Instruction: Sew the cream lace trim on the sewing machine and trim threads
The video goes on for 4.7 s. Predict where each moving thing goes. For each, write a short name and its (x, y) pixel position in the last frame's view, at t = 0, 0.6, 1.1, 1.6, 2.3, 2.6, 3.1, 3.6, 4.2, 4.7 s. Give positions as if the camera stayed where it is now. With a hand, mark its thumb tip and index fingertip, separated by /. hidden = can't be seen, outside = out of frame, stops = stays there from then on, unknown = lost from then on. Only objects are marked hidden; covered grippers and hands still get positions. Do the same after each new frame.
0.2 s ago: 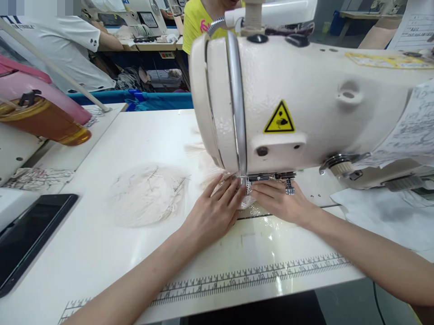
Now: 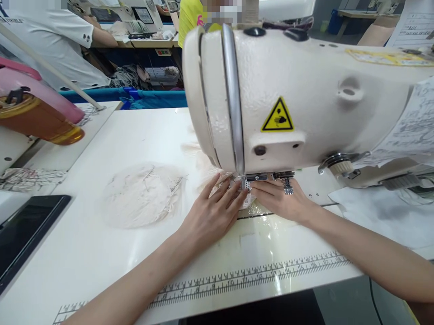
cream lace piece: (239, 192) (236, 189) (233, 187) (231, 194) (229, 194) (231, 192) (231, 192) (230, 192) (229, 191) (226, 187)
left hand: (238, 206)/(250, 191) (239, 203)/(252, 193) (236, 197)/(241, 196) (232, 207)/(237, 200) (238, 211)/(234, 221) (237, 214)/(247, 188) (238, 212)/(246, 188) (240, 207)/(248, 187) (243, 209)/(245, 186) (239, 205)/(247, 198)
right hand: (263, 191)/(254, 192) (264, 186)/(255, 188) (258, 193)/(246, 196) (250, 206)/(243, 206) (247, 214)/(247, 218) (248, 216)/(244, 218) (249, 214)/(243, 218) (255, 204)/(248, 213) (257, 198)/(255, 199) (254, 201)/(249, 204)

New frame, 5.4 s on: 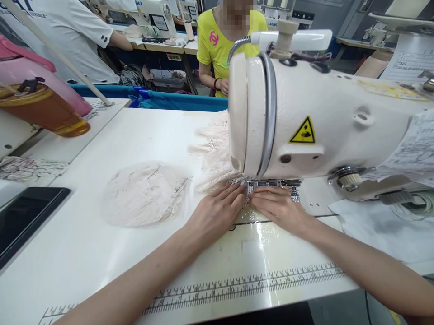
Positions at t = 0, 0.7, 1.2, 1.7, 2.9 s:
right hand: (256, 203)/(247, 205) (258, 196)/(251, 195) (260, 191)/(251, 189) (256, 199)/(252, 191) (255, 203)/(251, 190)

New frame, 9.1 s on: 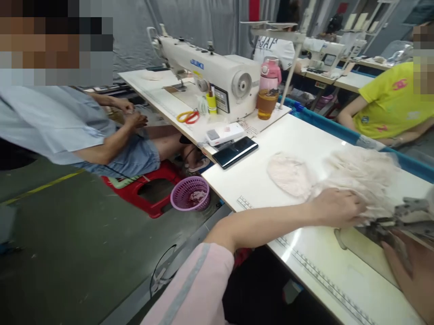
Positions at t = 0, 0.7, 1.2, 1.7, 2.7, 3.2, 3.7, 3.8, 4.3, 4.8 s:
cream lace piece: (353, 197) (352, 201) (365, 197) stops
cream lace piece: (288, 174) (288, 174) (288, 174) (289, 172) (291, 157) (336, 178) (349, 254) (350, 248) (362, 254) (351, 245)
left hand: (368, 219)/(358, 212) (368, 222)/(356, 215) (321, 178)/(322, 180) (304, 180)/(303, 183) (294, 135)/(292, 144) (354, 151)/(343, 157) (365, 227)/(368, 228) (358, 220)/(363, 219) (366, 227)/(369, 224) (370, 214)/(364, 209)

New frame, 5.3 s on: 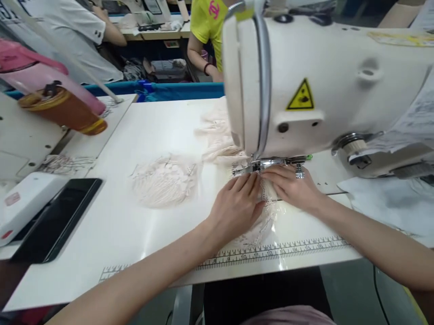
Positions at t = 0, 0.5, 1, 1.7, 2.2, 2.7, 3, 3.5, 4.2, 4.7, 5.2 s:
cream lace piece: (252, 212) (251, 204) (250, 204) (248, 203) (246, 201) (243, 190) (237, 195) (244, 189) (249, 188) (248, 189) (244, 186)
left hand: (264, 200)/(262, 179) (262, 196)/(263, 173) (260, 196)/(261, 174) (261, 195)/(261, 173) (260, 195)/(260, 172) (260, 233)/(259, 218) (236, 238)/(248, 233) (251, 209)/(248, 208) (253, 192)/(237, 214) (251, 201)/(256, 205) (246, 199)/(255, 199)
right hand: (274, 177)/(262, 176) (276, 175)/(263, 169) (273, 175)/(261, 171) (273, 175)/(262, 172) (275, 176)/(262, 170) (271, 193)/(266, 200) (273, 204)/(263, 207) (265, 204)/(263, 204) (262, 201)/(262, 201) (266, 214)/(261, 198) (264, 201)/(262, 201)

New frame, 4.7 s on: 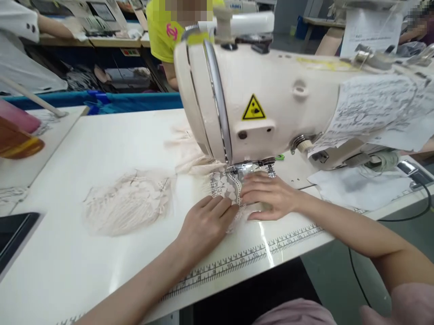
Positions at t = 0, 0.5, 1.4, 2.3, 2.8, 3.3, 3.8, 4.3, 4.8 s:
cream lace piece: (227, 197) (223, 194) (224, 194) (222, 190) (220, 187) (224, 188) (226, 186) (223, 183) (220, 182)
left hand: (231, 209)/(237, 211) (226, 207)/(235, 206) (232, 207)/(239, 198) (229, 204)/(236, 197) (228, 198)/(231, 190) (232, 200)/(237, 182) (234, 199)/(239, 183) (232, 197)/(240, 182) (226, 196)/(231, 192)
right hand: (247, 218)/(241, 204) (244, 207)/(242, 206) (246, 200)/(243, 201) (242, 201)/(237, 202) (240, 195)/(234, 199) (244, 189)/(238, 194) (249, 182)/(242, 188) (249, 179)/(243, 183) (243, 187)/(234, 190)

